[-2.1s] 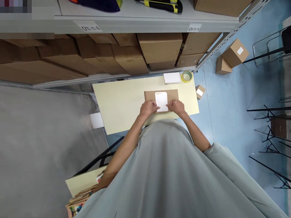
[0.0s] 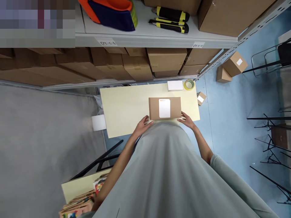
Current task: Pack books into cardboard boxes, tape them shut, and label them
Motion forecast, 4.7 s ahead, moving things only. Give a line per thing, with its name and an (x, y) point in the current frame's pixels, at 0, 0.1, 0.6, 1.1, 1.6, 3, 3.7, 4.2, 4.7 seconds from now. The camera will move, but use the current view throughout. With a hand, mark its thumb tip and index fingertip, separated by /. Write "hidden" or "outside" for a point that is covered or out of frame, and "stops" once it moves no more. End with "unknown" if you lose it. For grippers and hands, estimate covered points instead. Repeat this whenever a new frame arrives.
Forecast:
taped cardboard box with white label: (165, 108) (165, 108) (159, 110) (156, 106) (157, 108) (158, 112) stops
left hand: (154, 122)/(149, 115) (156, 122)/(152, 115) (142, 113)/(142, 110) (140, 107)/(141, 105) (135, 110)/(140, 108) (140, 117)/(141, 116) (141, 117)/(141, 117) (142, 116)/(142, 117) (155, 115)/(157, 115)
right hand: (178, 118)/(180, 111) (176, 121)/(177, 111) (175, 107)/(175, 104) (172, 101)/(171, 102) (176, 103)/(173, 103) (173, 108)/(173, 107) (174, 108)/(173, 107) (174, 108)/(175, 105) (158, 119)/(154, 115)

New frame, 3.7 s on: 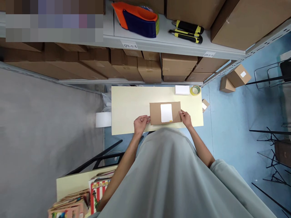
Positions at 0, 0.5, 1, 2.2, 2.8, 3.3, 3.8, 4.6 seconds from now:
left hand: (147, 116)/(147, 117) (150, 115)/(149, 117) (164, 114)/(165, 115) (170, 116)/(169, 117) (170, 114)/(169, 115) (169, 111)/(168, 112) (169, 109)/(168, 112) (158, 108)/(158, 110)
right hand: (180, 111)/(179, 110) (180, 110)/(181, 108) (168, 117)/(164, 114) (168, 119)/(164, 116) (168, 117)/(164, 114) (168, 115)/(163, 112) (167, 114)/(163, 111) (178, 110)/(176, 110)

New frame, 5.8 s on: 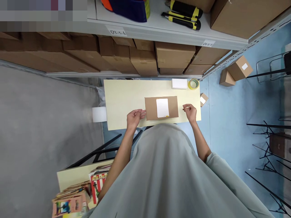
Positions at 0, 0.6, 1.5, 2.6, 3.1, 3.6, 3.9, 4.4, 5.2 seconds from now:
taped cardboard box with white label: (162, 108) (162, 108) (161, 105) (164, 105) (173, 107) (162, 106) (160, 104) (160, 106) (161, 107)
left hand: (140, 111)/(142, 111) (140, 112)/(142, 112) (144, 112)/(146, 110) (144, 103)/(142, 101) (161, 106)/(159, 103) (151, 104)/(148, 102) (149, 103)/(148, 102) (148, 105)/(146, 102) (154, 118)/(153, 115)
right hand: (184, 105)/(184, 107) (188, 103)/(186, 109) (176, 111)/(176, 108) (182, 103)/(182, 110) (182, 105)/(183, 101) (173, 103)/(172, 99) (172, 101)/(171, 98) (164, 107)/(171, 99) (171, 116)/(172, 111)

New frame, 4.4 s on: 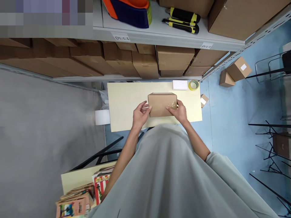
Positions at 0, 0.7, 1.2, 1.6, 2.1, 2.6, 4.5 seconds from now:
taped cardboard box with white label: (162, 105) (163, 108) (163, 109) (161, 103) (164, 106) (170, 112) (173, 115)
left hand: (150, 105)/(148, 103) (156, 119)/(155, 116) (148, 94)/(152, 98) (147, 106)/(148, 103) (152, 112)/(151, 110) unknown
right hand: (166, 108)/(173, 100) (172, 117)/(173, 112) (174, 94)/(170, 99) (178, 106)/(175, 104) (178, 112)/(177, 107) (187, 112)/(185, 111) (191, 116)/(187, 113)

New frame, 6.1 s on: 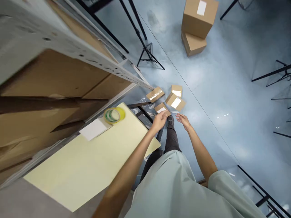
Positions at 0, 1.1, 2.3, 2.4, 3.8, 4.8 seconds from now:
left hand: (167, 115)/(169, 111) outside outside unknown
right hand: (177, 114)/(176, 114) outside outside outside outside outside

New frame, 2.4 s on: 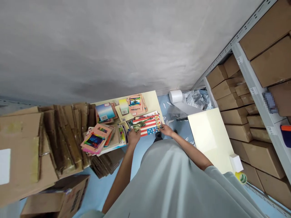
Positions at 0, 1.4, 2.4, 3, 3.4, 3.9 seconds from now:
book with American flag and Statue of Liberty cover: (147, 126) (230, 157) (249, 160) (256, 165) (258, 168) (256, 171)
right hand: (159, 129)/(158, 127) (240, 158)/(232, 154) (249, 167)/(242, 161) (255, 175)/(249, 167) (258, 178)/(251, 171) (252, 171)/(241, 166)

